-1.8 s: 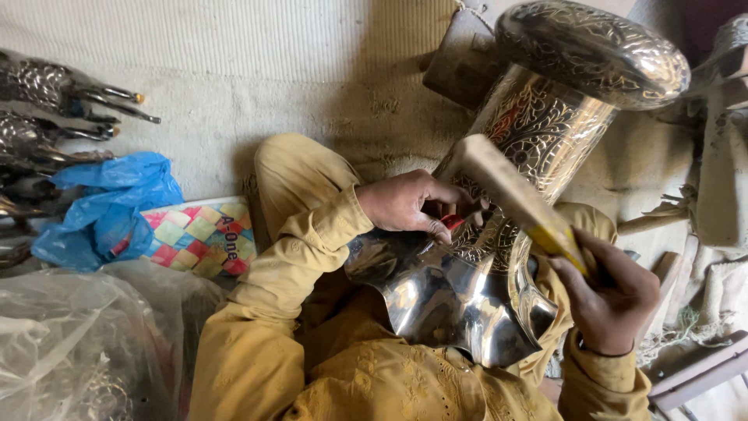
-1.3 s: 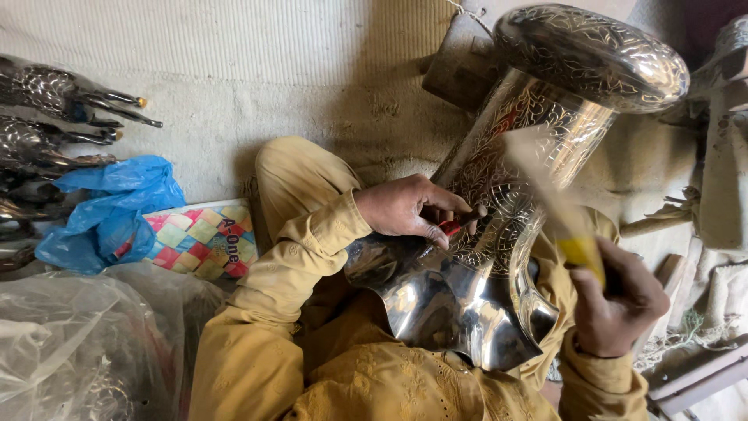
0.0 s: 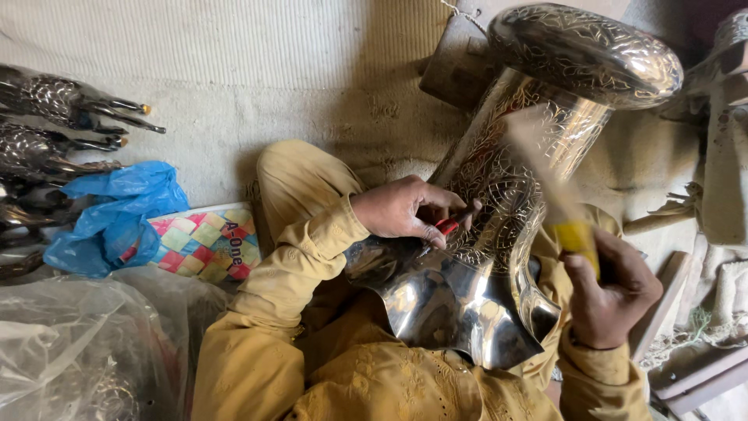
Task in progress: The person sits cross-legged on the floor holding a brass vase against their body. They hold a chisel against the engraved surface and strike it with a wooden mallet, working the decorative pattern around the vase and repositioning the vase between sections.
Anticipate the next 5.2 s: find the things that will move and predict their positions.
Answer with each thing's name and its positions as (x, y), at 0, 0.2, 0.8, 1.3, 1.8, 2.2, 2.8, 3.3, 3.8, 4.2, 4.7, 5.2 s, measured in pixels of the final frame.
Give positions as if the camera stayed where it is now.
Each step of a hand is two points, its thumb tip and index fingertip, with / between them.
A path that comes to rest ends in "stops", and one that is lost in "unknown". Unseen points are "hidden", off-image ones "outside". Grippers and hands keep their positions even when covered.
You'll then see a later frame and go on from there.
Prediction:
engraved brass vase: (521, 170) (521, 170) (521, 170) (521, 170) (521, 170) (512, 173) (503, 180) stops
wooden mallet with yellow tape: (557, 199) (529, 202) (525, 204) (568, 199) (524, 207) (541, 208) (649, 241) (597, 241) (543, 213) (545, 187) (506, 215) (522, 201)
small red chisel: (450, 225) (449, 223) (447, 223) (445, 226) (442, 226) (429, 204) (422, 188) (455, 231) (466, 242) (462, 239) (460, 244) (462, 252)
left hand: (442, 251)/(465, 224) (443, 249)/(460, 225) (441, 253)/(467, 222) (441, 252)/(467, 226) (438, 255)/(459, 228) (437, 228)/(441, 204) (434, 210)/(431, 186) (462, 251)/(469, 218) (469, 265)/(489, 226) (467, 261)/(472, 225) (464, 267)/(463, 236) (463, 274)/(467, 242)
right hand: (562, 256)/(581, 234) (555, 252)/(573, 229) (551, 252)/(564, 228) (561, 251)/(575, 229) (559, 247)/(567, 229) (557, 259)/(578, 228) (559, 271)/(574, 266) (547, 269)/(558, 260) (535, 249)/(544, 228) (540, 240)/(547, 216) (524, 247)/(535, 224) (523, 247)/(526, 223)

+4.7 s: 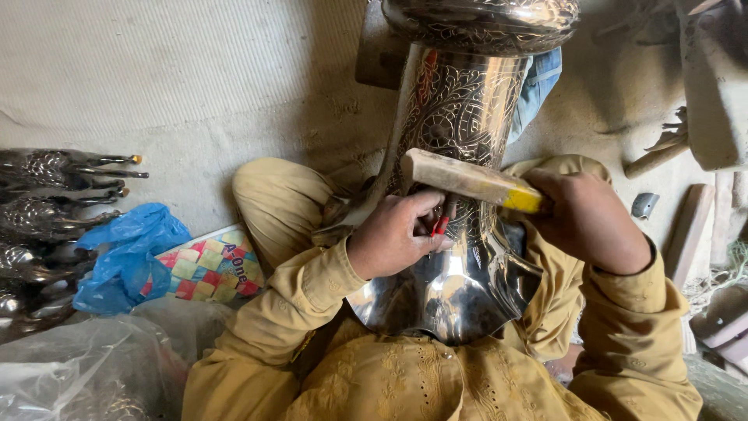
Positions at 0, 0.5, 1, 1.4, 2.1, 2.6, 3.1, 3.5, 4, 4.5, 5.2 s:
wooden mallet with yellow tape: (485, 185) (497, 168) (511, 156) (513, 179) (498, 189) (502, 182) (537, 161) (499, 185) (523, 160) (497, 182) (489, 193)
left hand: (450, 245)/(443, 215) (451, 253)/(449, 220) (454, 242)/(457, 195) (454, 241)/(460, 199) (454, 243)/(460, 199) (452, 244)/(457, 199) (453, 246)/(459, 196) (453, 247)/(456, 195) (451, 246)/(454, 199) (449, 252)/(451, 202) (452, 254)/(456, 214)

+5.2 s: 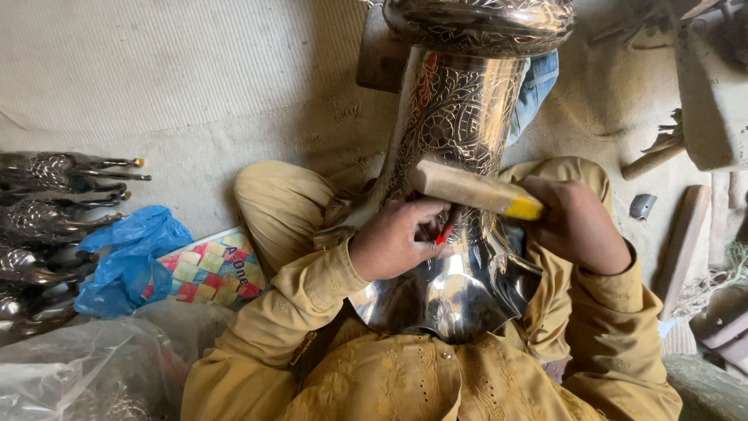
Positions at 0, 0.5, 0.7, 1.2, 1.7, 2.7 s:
wooden mallet with yellow tape: (489, 194) (483, 173) (495, 142) (456, 167) (462, 182) (453, 171)
small red chisel: (445, 233) (428, 217) (427, 218) (427, 222) stops
left hand: (452, 255)/(456, 216) (444, 235)/(431, 201) (443, 237)/(431, 204) (444, 237)/(428, 213) stops
right hand: (507, 215)/(507, 197) (512, 203)/(512, 176) (521, 186)/(515, 161) (517, 167)/(518, 162) (511, 176)/(514, 171) (509, 171)/(509, 162)

